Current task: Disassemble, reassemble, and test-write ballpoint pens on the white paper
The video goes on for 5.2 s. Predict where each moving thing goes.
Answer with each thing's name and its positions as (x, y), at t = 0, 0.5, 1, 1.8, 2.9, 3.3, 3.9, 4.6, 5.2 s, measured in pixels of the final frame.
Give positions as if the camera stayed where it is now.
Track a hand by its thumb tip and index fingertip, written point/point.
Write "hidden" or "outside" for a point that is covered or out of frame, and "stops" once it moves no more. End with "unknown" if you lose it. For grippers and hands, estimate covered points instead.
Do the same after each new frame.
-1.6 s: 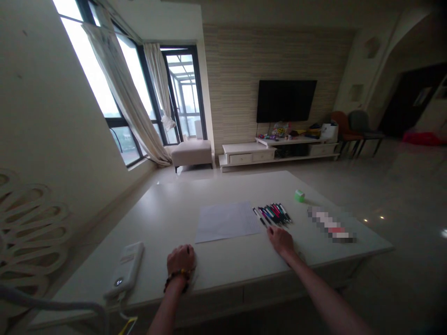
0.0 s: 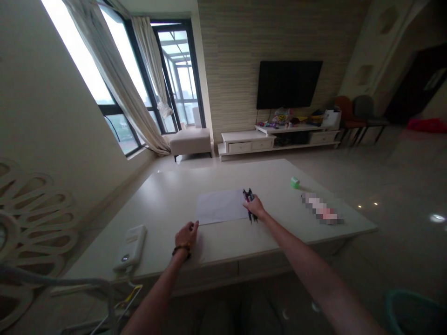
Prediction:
bunch of ballpoint pens: (250, 205) (207, 226) (165, 216) hidden (168, 221) stops
right hand: (245, 204)/(248, 197) (202, 233)/(209, 203) (243, 220)/(241, 211) (246, 217)/(246, 209) (280, 212)/(282, 211) (280, 213)/(283, 221) (282, 214)/(284, 222) (280, 214)/(283, 219) (284, 212)/(283, 216)

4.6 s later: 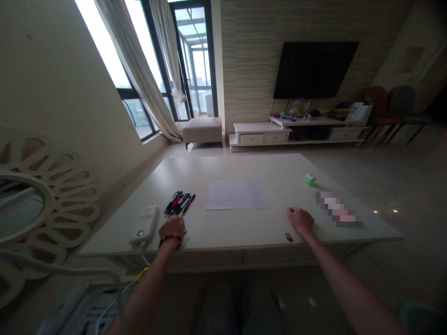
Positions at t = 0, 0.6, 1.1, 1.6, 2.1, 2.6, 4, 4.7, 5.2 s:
pink ballpoint pen barrel: (190, 203) (190, 203) (190, 203) (189, 203) (170, 200) (216, 215) (224, 209) (221, 210) (226, 210)
left hand: (179, 217)/(178, 222) (177, 217)/(177, 222) (156, 217)/(165, 220) (186, 210)/(182, 209) (180, 208)/(184, 207) (234, 217)/(232, 213) (228, 210)/(228, 209) (228, 208)/(219, 201) (223, 217)/(230, 212)
right hand: (291, 209)/(292, 214) (295, 207)/(293, 212) (295, 207)/(293, 212) (295, 207)/(293, 212) (295, 207)/(293, 212) (250, 211)/(246, 230) (235, 205)/(232, 217) (235, 205)/(233, 217) (233, 204)/(229, 216)

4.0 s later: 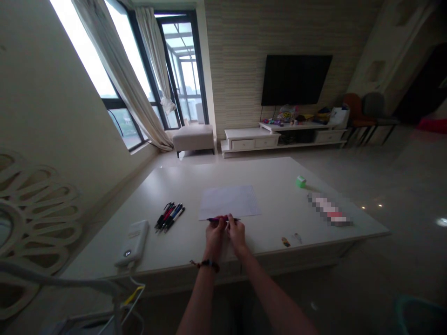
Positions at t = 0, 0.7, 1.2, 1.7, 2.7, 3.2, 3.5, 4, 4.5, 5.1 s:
left hand: (224, 219)/(224, 219) (224, 217)/(214, 211) (219, 228)/(226, 222) stops

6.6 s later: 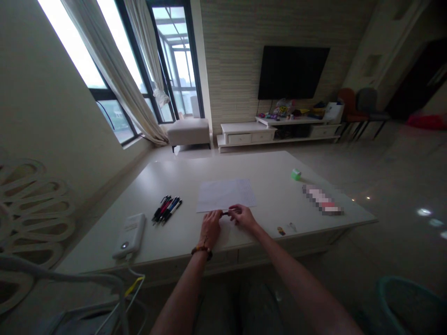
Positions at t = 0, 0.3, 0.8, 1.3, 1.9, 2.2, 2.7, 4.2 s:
black pen grip section: (228, 213) (228, 213) (229, 214) (228, 213) (231, 214) (231, 213) (232, 211) (238, 214)
right hand: (228, 210)/(230, 213) (228, 210)/(230, 213) (228, 209)/(230, 212) (228, 210)/(229, 215) (228, 212)/(231, 215) (228, 213)/(231, 211) (232, 212)/(233, 211) (238, 213)/(237, 212)

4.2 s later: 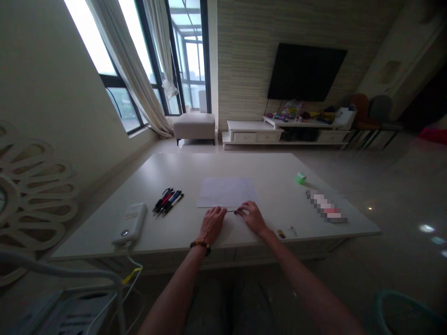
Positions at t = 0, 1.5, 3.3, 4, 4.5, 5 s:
right hand: (239, 211)/(239, 210) (240, 217)/(239, 216) (281, 215)/(280, 214) (282, 215)/(280, 214) (275, 214)/(275, 214) (242, 214)/(242, 214)

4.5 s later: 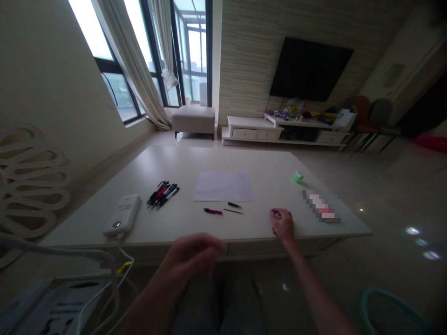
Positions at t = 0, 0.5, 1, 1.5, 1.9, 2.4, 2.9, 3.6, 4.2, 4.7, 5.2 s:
thin pen ink refill: (233, 211) (232, 210) (230, 211) (224, 212) (223, 213) (218, 202) (219, 205) (224, 207) stops
right hand: (270, 212)/(270, 212) (237, 210)/(237, 210) (235, 210)/(234, 212) (227, 211)/(227, 213) (224, 211)/(224, 211) (236, 209)/(237, 205) (234, 205)/(234, 205) (232, 203)/(229, 204) (227, 207)/(224, 207) (237, 205)/(238, 204) (241, 203)/(241, 203)

